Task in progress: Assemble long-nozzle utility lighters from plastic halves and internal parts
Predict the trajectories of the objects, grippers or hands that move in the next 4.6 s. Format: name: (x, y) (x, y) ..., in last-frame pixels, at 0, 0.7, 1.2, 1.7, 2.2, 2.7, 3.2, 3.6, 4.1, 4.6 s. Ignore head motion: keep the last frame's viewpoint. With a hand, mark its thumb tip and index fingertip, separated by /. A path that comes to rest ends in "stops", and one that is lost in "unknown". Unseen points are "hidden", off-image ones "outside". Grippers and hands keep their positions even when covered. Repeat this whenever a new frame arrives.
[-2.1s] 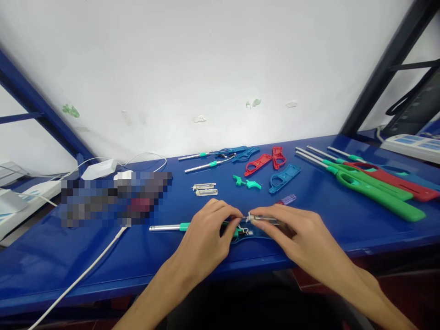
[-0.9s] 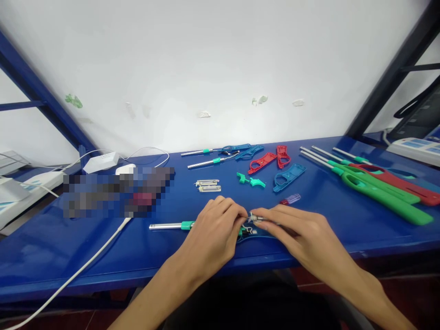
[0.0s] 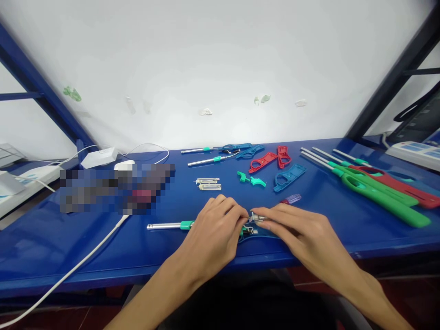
clear lighter fuel tank: (263, 218) (262, 220) (263, 219) (262, 220) (266, 220) (267, 222) (266, 224) (262, 226) (264, 226) (264, 233)
left hand: (243, 217)/(247, 222) (244, 218)/(248, 225) (244, 218)/(247, 225) (245, 217)/(249, 227) (235, 232)/(244, 222) (240, 241)/(247, 235) (245, 247)/(245, 237) (241, 244)/(243, 235) (239, 242)/(241, 236) (232, 246)/(239, 241)
right hand: (264, 220)/(251, 217) (265, 224)/(248, 217) (266, 223)/(250, 215) (265, 224)/(249, 217) (262, 222)/(252, 216) (260, 222)/(257, 223) (261, 222)/(254, 223) (264, 225)/(250, 222) (264, 226)/(253, 221) (264, 237)/(253, 232)

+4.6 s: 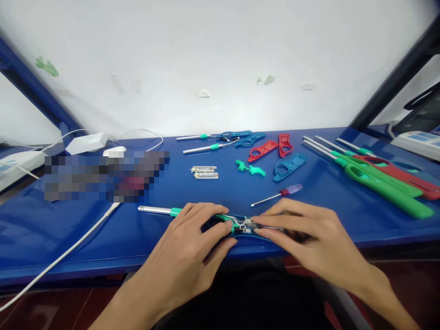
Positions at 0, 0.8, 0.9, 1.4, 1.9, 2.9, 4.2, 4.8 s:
blue lighter body with long metal nozzle: (236, 226) (238, 228) (238, 228) (234, 228) (233, 226) (230, 226) (220, 228) (220, 230)
blue plastic lighter cover half: (290, 167) (290, 167) (290, 167) (290, 167) (290, 167) (287, 162) (242, 226) (237, 227)
left hand: (228, 237)/(234, 231) (230, 238)/(237, 234) (230, 237)/(237, 232) (229, 239)/(236, 234) (230, 238)/(236, 226) (224, 235)/(233, 208) (197, 213)/(202, 212) (195, 217)/(201, 219)
right hand: (262, 227)/(250, 223) (260, 227)/(245, 222) (259, 225)/(244, 222) (285, 201)/(270, 200) (299, 174)/(284, 167) (286, 163)/(279, 166) (248, 232)/(234, 212) (241, 235)/(230, 218)

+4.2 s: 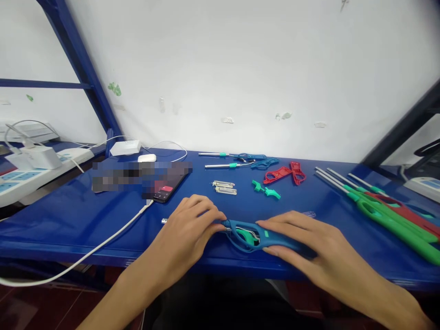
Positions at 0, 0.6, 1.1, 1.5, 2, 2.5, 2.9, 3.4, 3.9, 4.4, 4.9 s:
left hand: (222, 221)/(226, 222) (218, 226)/(223, 229) (219, 228)/(222, 232) (223, 232)/(232, 230) (219, 230)/(239, 232) (217, 231)/(240, 232) (218, 233)/(242, 232) stops
right hand: (267, 246)/(255, 226) (259, 249)/(249, 232) (260, 247)/(250, 232) (260, 247)/(252, 232) (260, 248)/(253, 231) (275, 247)/(269, 225) (281, 247)/(272, 235) (279, 249)/(274, 234) (279, 248)/(272, 234) (279, 245)/(271, 232) (278, 245)/(266, 231)

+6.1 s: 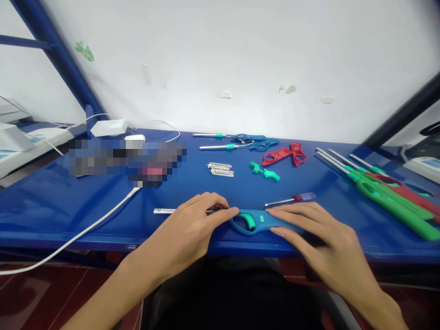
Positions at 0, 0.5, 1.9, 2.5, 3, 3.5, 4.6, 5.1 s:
blue lighter body with long metal nozzle: (243, 224) (244, 225) (245, 222) (246, 225) (250, 224) (252, 224) stops
blue plastic lighter cover half: (263, 221) (264, 221) (266, 217) (273, 217) (279, 221) hidden (303, 208) (303, 201)
left hand: (208, 216)/(239, 211) (214, 216)/(242, 212) (230, 221)/(242, 214) (229, 222)/(243, 192) (239, 222)/(247, 208) (249, 230)/(255, 218) (249, 233)/(257, 219) (250, 230)/(257, 213)
right hand: (277, 227)/(269, 214) (276, 228)/(269, 213) (281, 225)/(268, 209) (287, 221)/(280, 205) (298, 209)/(283, 200) unknown

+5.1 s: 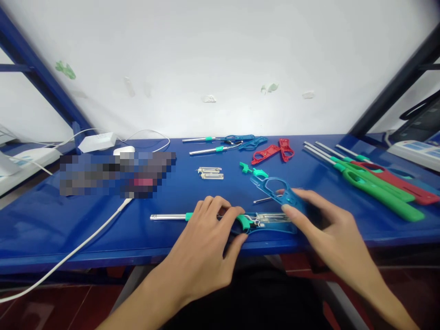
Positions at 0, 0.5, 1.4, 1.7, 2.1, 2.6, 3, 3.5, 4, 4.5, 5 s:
blue plastic lighter cover half: (289, 197) (309, 194) (278, 219) (265, 219) (264, 223) (264, 223) (261, 222) (259, 223) stops
left hand: (240, 232)/(246, 214) (239, 231)/(244, 209) (225, 225)/(235, 202) (221, 219)/(230, 210) (221, 220)/(229, 212) (219, 218)/(230, 215) (214, 216)/(227, 212) (212, 215)/(225, 213) (211, 213)/(224, 214) (212, 214)/(224, 215) (231, 226)/(223, 223)
right hand: (283, 205)/(286, 197) (293, 206)/(303, 208) (276, 224)/(272, 208) (264, 224)/(262, 209) (263, 228)/(261, 213) (262, 226)/(261, 212) (259, 226)/(257, 212) (257, 227)/(255, 212) (255, 228)/(253, 211) (254, 228)/(251, 210) (254, 228)/(249, 211)

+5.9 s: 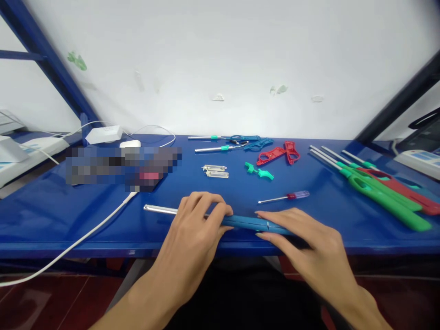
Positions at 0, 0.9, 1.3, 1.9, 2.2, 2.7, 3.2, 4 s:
blue lighter body with long metal nozzle: (241, 223) (242, 220) (237, 215) (238, 221) (237, 220) (238, 227) (242, 220) (229, 213)
blue plastic lighter cover half: (261, 223) (260, 221) (257, 218) (258, 223) (257, 221) (258, 226) (261, 220) (244, 210)
left hand: (227, 219)/(232, 215) (229, 219)/(235, 196) (204, 210)/(213, 208) (214, 218)/(225, 214) (216, 218)/(223, 208) (209, 223)/(223, 231) (220, 224)/(235, 212) (206, 212)/(221, 202)
right hand: (263, 231)/(258, 216) (269, 226)/(262, 217) (270, 225)/(264, 217) (271, 228)/(262, 220) (271, 228)/(263, 221) (271, 231)/(263, 224) (267, 225)/(260, 217) (285, 196)/(284, 197)

